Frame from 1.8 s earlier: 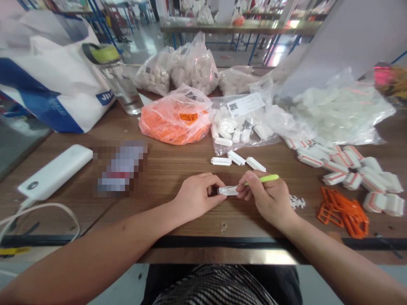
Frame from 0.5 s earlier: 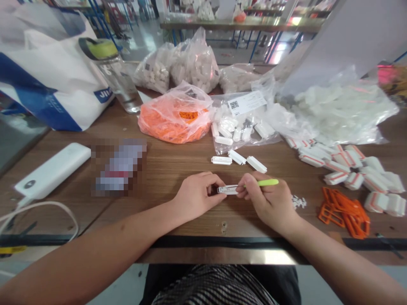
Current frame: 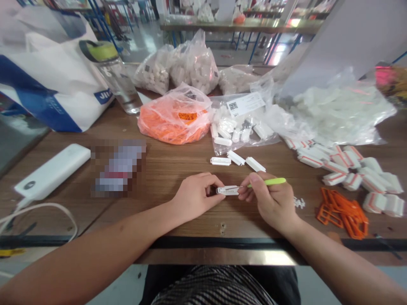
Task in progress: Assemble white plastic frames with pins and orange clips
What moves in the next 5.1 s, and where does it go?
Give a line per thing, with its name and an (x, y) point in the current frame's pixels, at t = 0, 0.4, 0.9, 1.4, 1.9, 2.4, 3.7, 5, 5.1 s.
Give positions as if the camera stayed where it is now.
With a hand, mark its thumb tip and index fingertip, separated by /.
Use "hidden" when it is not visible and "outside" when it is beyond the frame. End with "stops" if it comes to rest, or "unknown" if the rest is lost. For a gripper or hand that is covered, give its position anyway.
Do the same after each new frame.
green-handled tweezers: (265, 183) (262, 182) (261, 179) (257, 189) (261, 179) (259, 184) (258, 189) (260, 180) (258, 187)
right hand: (250, 175)/(241, 190) (248, 173)/(240, 189) (247, 170)/(241, 186) (241, 182)/(235, 194) (244, 173)/(238, 189) (241, 178)/(235, 193) (241, 183)/(236, 197) (244, 175)/(238, 191) (241, 181)/(237, 196)

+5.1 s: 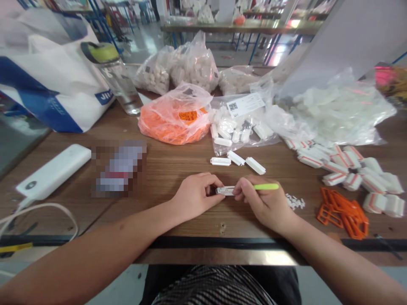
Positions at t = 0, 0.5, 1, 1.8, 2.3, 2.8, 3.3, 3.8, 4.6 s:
green-handled tweezers: (258, 187) (267, 184) (264, 180) (266, 185) (260, 181) (268, 181) (266, 181) (258, 187) (265, 181)
right hand: (240, 181)/(237, 196) (248, 177)/(240, 191) (246, 174)/(239, 190) (247, 178)/(239, 191) (243, 176)/(236, 190) (249, 173)/(241, 189) (248, 173)/(241, 188) (242, 180)/(239, 195) (248, 174)/(241, 191)

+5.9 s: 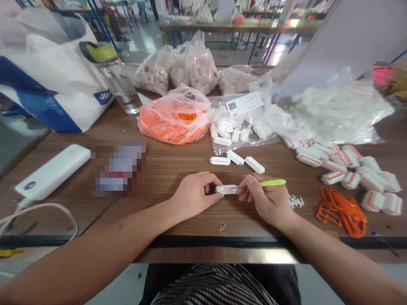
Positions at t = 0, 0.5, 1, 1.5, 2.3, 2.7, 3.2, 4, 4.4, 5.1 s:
right hand: (246, 177)/(240, 192) (247, 177)/(241, 192) (250, 173)/(242, 187) (250, 173)/(242, 188) (250, 172)/(243, 189) (250, 172)/(242, 189) (244, 177)/(241, 192) (248, 169)/(242, 186) (245, 176)/(240, 191) (247, 173)/(241, 190)

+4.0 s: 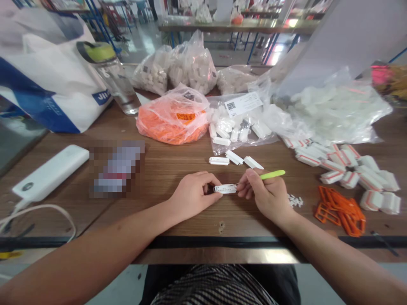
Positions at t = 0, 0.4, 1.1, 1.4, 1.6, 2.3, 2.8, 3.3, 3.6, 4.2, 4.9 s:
green-handled tweezers: (264, 176) (259, 183) (262, 179) (271, 179) (268, 178) (259, 189) (264, 180) (261, 186) (265, 180) (265, 179) (270, 175)
right hand: (246, 169)/(241, 186) (243, 177)/(238, 191) (245, 173)/(240, 190) (249, 173)/(242, 188) (250, 169)/(242, 185) (242, 181)/(240, 196) (246, 173)/(240, 188) (244, 179)/(240, 193) (247, 174)/(241, 190) (247, 173)/(241, 189) (251, 168)/(244, 186)

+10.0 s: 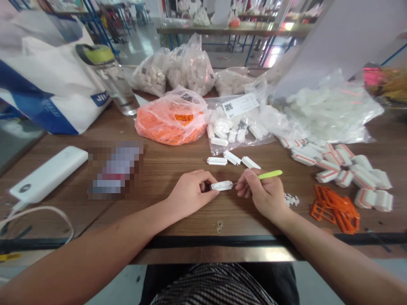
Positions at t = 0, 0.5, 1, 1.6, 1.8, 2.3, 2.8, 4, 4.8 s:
green-handled tweezers: (261, 176) (262, 179) (262, 176) (265, 179) (262, 178) (255, 186) (261, 180) (262, 177) (257, 179)
right hand: (246, 168)/(240, 185) (246, 170)/(240, 186) (246, 169)/(240, 184) (248, 171)/(241, 185) (246, 171)/(240, 186) (241, 179)/(238, 192) (244, 174)/(240, 188) (245, 170)/(240, 187) (242, 174)/(239, 189)

